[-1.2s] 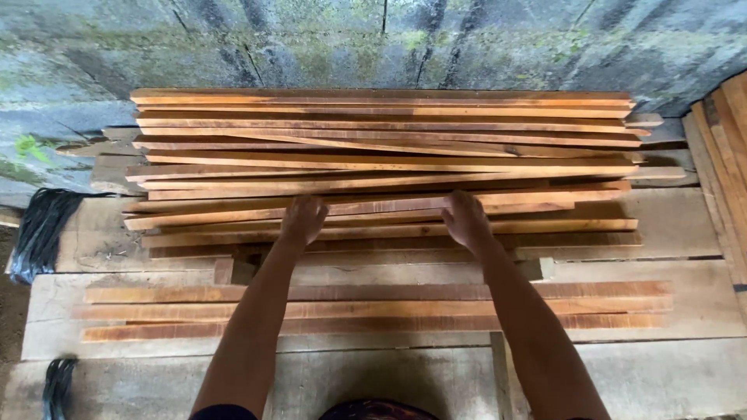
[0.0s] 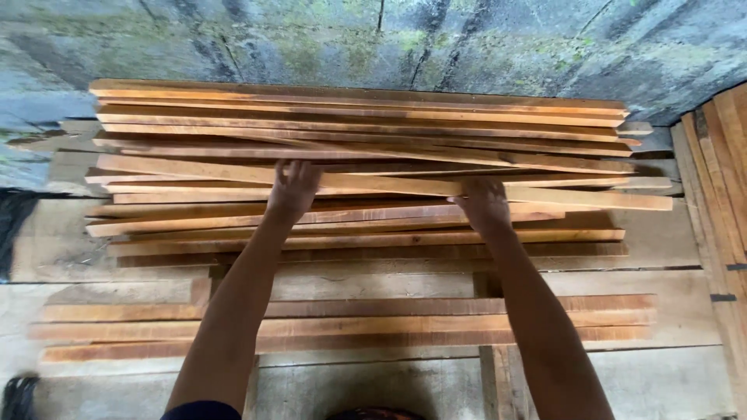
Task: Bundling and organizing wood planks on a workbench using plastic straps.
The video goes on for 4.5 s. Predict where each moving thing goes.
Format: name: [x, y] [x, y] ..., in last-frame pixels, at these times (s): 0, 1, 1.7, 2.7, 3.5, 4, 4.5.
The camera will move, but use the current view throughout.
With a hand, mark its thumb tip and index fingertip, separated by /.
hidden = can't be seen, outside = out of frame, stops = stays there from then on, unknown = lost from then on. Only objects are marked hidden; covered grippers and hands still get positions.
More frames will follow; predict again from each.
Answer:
long light-orange wood plank: [385, 183] [385, 288] [374, 349] stops
left hand: [315, 172]/[315, 170] [294, 287]/[293, 277] [305, 365]/[295, 349] [297, 355]/[301, 338] [301, 358]/[297, 341] [331, 359]/[338, 306] [326, 359]/[337, 308]
right hand: [454, 201]/[464, 186] [490, 281]/[492, 272] [462, 352]/[473, 337] [466, 360]/[475, 345] [466, 351]/[473, 336] [439, 355]/[435, 301] [433, 361]/[430, 306]

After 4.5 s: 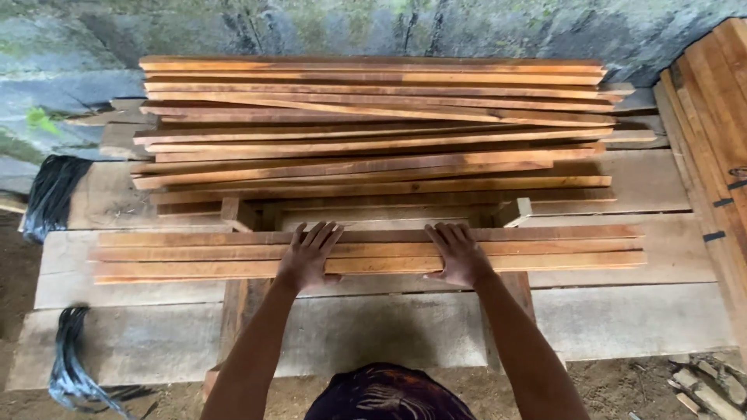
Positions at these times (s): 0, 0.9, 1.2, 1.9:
left hand: [335, 278]/[343, 229] [357, 248]/[343, 224] [334, 276]/[326, 219] [336, 272]/[326, 222]
right hand: [429, 278]/[424, 226] [374, 269]/[392, 223] [416, 275]/[414, 216] [407, 231]/[429, 227]

